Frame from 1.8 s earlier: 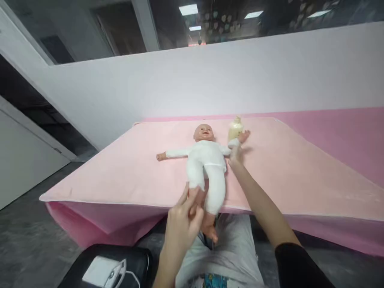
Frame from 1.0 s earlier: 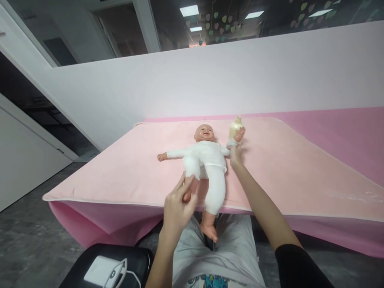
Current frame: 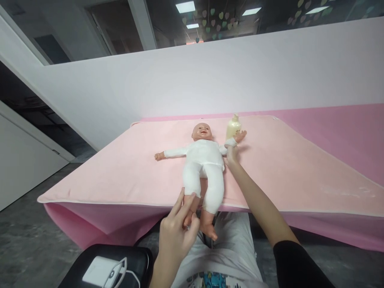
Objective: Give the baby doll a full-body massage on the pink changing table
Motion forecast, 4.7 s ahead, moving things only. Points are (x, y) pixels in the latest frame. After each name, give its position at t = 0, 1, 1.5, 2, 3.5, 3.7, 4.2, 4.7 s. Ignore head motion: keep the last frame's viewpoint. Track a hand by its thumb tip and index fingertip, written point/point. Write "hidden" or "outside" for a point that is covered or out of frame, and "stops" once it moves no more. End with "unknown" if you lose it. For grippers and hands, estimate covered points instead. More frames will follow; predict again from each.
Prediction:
left hand: (190, 214)/(194, 193) (197, 172)/(198, 159) (195, 175)/(197, 161) (174, 206)/(179, 189) (188, 185)/(190, 169) (187, 199)/(189, 181) (198, 176)/(200, 161) (183, 187)/(186, 171)

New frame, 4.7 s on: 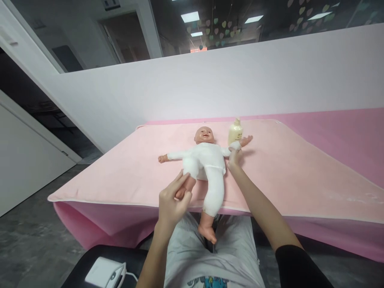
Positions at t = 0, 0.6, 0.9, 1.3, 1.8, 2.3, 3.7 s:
left hand: (185, 189)/(189, 172) (188, 205)/(192, 188) (190, 174)/(194, 162) (187, 190)/(189, 176) (191, 169)/(192, 157) (186, 203)/(189, 186) (201, 186)/(206, 174)
right hand: (230, 148)/(232, 146) (227, 149)/(227, 147) (224, 150)/(222, 148) (226, 150)/(227, 148) (220, 153)/(215, 148) (233, 149)/(233, 149) unknown

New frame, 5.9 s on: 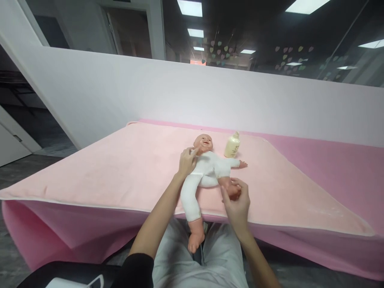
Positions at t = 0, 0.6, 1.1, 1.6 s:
left hand: (196, 157)/(199, 145) (182, 150)/(166, 145) (193, 156)/(192, 143) (195, 158)/(196, 145)
right hand: (224, 187)/(231, 181) (230, 224)/(241, 212) (218, 173)/(219, 167) (218, 160)/(219, 153)

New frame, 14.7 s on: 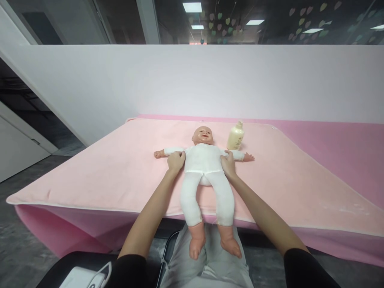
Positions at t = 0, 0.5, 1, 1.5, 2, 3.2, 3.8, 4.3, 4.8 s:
right hand: (222, 156)/(224, 151) (223, 156)/(224, 155) (223, 158)/(225, 157) (223, 157)/(223, 156) (237, 150)/(236, 149) (246, 151)/(245, 150) unknown

